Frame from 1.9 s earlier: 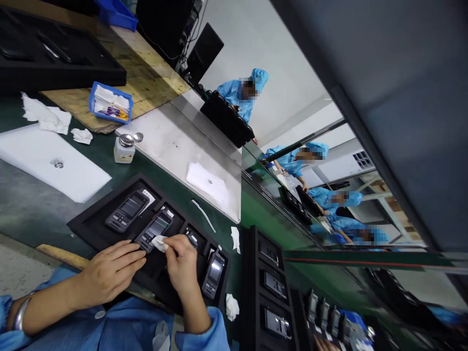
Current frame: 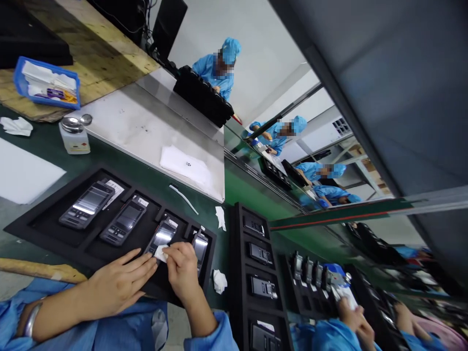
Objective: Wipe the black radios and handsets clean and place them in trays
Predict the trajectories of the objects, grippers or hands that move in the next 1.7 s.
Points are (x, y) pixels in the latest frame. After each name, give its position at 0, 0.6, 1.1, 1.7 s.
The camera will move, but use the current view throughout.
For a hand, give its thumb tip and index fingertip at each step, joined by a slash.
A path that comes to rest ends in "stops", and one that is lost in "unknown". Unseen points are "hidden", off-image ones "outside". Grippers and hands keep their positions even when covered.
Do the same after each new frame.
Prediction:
small white wiping cloth: (162, 253) (197, 241) (202, 246) (201, 264)
left hand: (146, 292)/(160, 271) (184, 309)/(198, 283) (176, 299)/(197, 282) (175, 299)/(195, 283)
right hand: (173, 255)/(163, 252) (203, 247)/(195, 245) (207, 249)/(200, 246) (209, 261)/(202, 257)

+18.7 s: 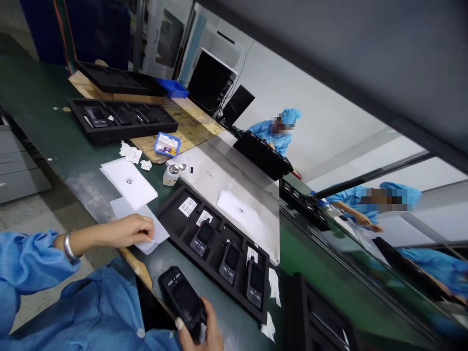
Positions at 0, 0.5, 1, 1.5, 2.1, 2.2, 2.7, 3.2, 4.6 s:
black handset: hidden (194, 305) (191, 308) (191, 301) (179, 303) (177, 304) (179, 282) (177, 290) (173, 270)
translucent plastic sleeve: (139, 223) (148, 245) (150, 250) (148, 242) (149, 246) (149, 246) (147, 244) (148, 242) (167, 261)
left hand: (150, 236)/(147, 241) (177, 266)/(174, 273) (178, 276)/(176, 282) (174, 264)/(173, 270) (171, 261)/(171, 266) (171, 259)/(174, 263) (169, 257)/(174, 253) (177, 263)/(193, 259) (178, 277)/(195, 244)

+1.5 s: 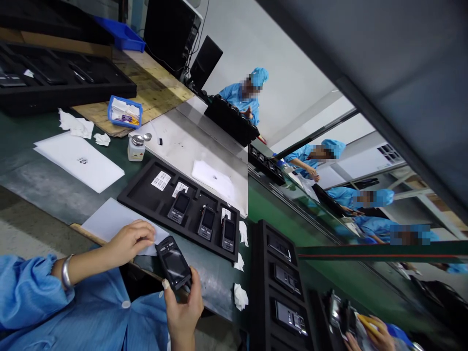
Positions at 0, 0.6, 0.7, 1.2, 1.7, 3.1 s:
black handset: (174, 265) (164, 270) (162, 271) (160, 253) (160, 260) (150, 244)
translucent plastic sleeve: (121, 225) (122, 228) (122, 229) (119, 228) (120, 225) (142, 238)
left hand: (152, 239)/(152, 245) (148, 237)/(150, 241) (147, 235)/(152, 238) (145, 234)/(151, 229) (155, 237)/(170, 230) (156, 249)/(167, 215)
right hand: (170, 284)/(191, 269) (161, 287)/(182, 268) (161, 288)/(180, 267) (158, 268)/(174, 247) (151, 269)/(171, 247) (159, 259)/(163, 242)

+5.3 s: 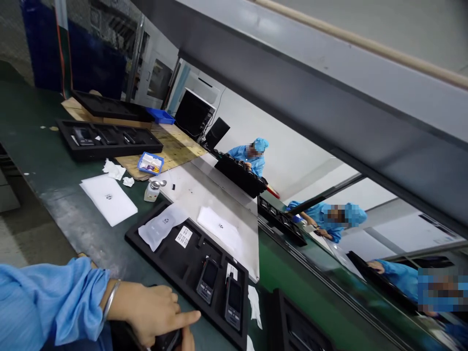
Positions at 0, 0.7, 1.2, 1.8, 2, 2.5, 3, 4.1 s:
black handset: (165, 339) hidden hidden (157, 322) (163, 324) (159, 319) (149, 312) (143, 275)
translucent plastic sleeve: (109, 199) (107, 195) (116, 236) (125, 255) (122, 254) (121, 254) (121, 261) (129, 257)
left hand: outside/(200, 316) (126, 213)/(121, 214) (129, 259)/(125, 264) (148, 283)/(145, 290) (147, 283)/(142, 291) (146, 281)/(141, 289) (150, 264)/(143, 274) (150, 291)/(164, 244)

